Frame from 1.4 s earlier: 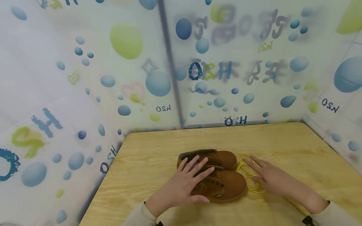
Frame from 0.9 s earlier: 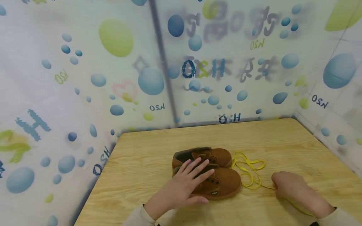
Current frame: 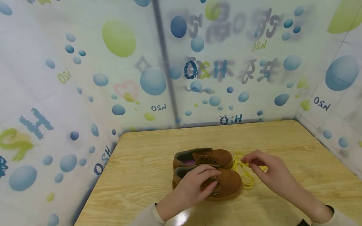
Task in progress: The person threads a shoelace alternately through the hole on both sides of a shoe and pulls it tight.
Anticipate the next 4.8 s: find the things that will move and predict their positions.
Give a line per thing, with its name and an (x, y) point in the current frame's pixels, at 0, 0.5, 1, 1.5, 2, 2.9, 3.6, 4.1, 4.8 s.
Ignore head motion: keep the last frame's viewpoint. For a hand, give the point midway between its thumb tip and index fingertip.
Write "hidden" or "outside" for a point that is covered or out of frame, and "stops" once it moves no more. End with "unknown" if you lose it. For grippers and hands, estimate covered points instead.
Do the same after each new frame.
yellow shoelace: (247, 171) (228, 191) (222, 196) (220, 208) (220, 208) (225, 203) stops
left hand: (216, 178) (222, 177) (216, 180) (214, 196) (213, 193) (214, 190) (219, 186) (218, 185) (219, 183)
right hand: (244, 164) (224, 199) (218, 199) (218, 181) (218, 184) (217, 185) (219, 186) stops

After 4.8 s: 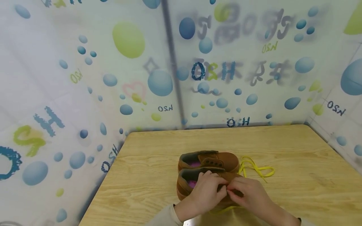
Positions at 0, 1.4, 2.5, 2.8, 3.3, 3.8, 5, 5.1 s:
yellow shoelace: (229, 208) (230, 192) (232, 194) (231, 193) (231, 193) (231, 193) (223, 171) (223, 171)
left hand: (224, 187) (218, 172) (214, 169) (215, 167) (215, 167) (217, 170) (218, 143) (217, 142)
right hand: (224, 192) (222, 178) (219, 168) (219, 168) (220, 171) stops

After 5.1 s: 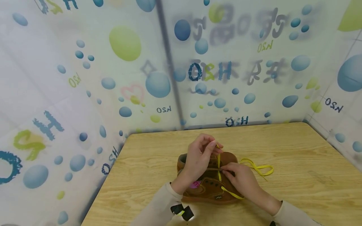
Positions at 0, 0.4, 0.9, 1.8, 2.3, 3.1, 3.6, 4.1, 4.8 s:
yellow shoelace: (219, 171) (217, 167) (218, 171) (217, 165) (217, 164) (217, 163) (217, 162) (215, 172) (215, 188)
left hand: (213, 142) (201, 139) (208, 156) (209, 179) (210, 180) (218, 185) (218, 189) (227, 213) (214, 219)
right hand: (218, 171) (218, 171) (218, 170) (215, 186) stops

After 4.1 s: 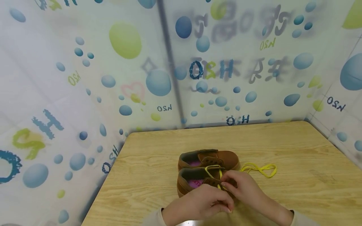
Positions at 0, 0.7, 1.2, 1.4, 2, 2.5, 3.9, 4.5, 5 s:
yellow shoelace: (217, 171) (217, 188) (211, 177) (209, 173) (209, 172) (209, 172) (218, 185) (214, 192) (214, 180)
left hand: (229, 213) (216, 219) (189, 159) (185, 153) (186, 150) (182, 146) (213, 209) (205, 179) (197, 168)

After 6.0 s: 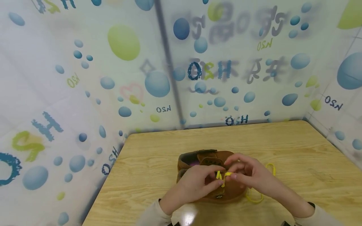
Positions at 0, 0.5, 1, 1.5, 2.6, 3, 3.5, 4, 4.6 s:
yellow shoelace: (225, 178) (227, 164) (225, 184) (232, 187) (227, 191) (227, 190) (225, 190) (225, 191) (226, 186)
left hand: (218, 178) (211, 176) (207, 165) (203, 166) (206, 175) (206, 168) (210, 171) (211, 172) (211, 167)
right hand: (227, 169) (235, 161) (230, 167) (225, 160) (215, 167) (212, 167) (210, 167) (211, 166) (215, 164)

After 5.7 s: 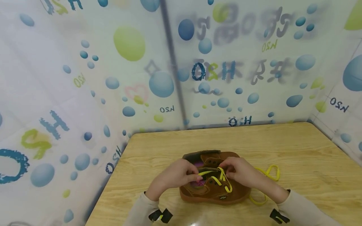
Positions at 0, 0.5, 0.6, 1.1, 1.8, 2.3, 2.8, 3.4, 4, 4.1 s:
left hand: (196, 180) (196, 166) (193, 163) (195, 168) (200, 176) (203, 173) (212, 178) (203, 167) (205, 156) (207, 155)
right hand: (219, 172) (218, 171) (218, 171) (219, 172) (223, 179) (222, 178) (222, 181) (222, 181) (222, 180) (221, 175)

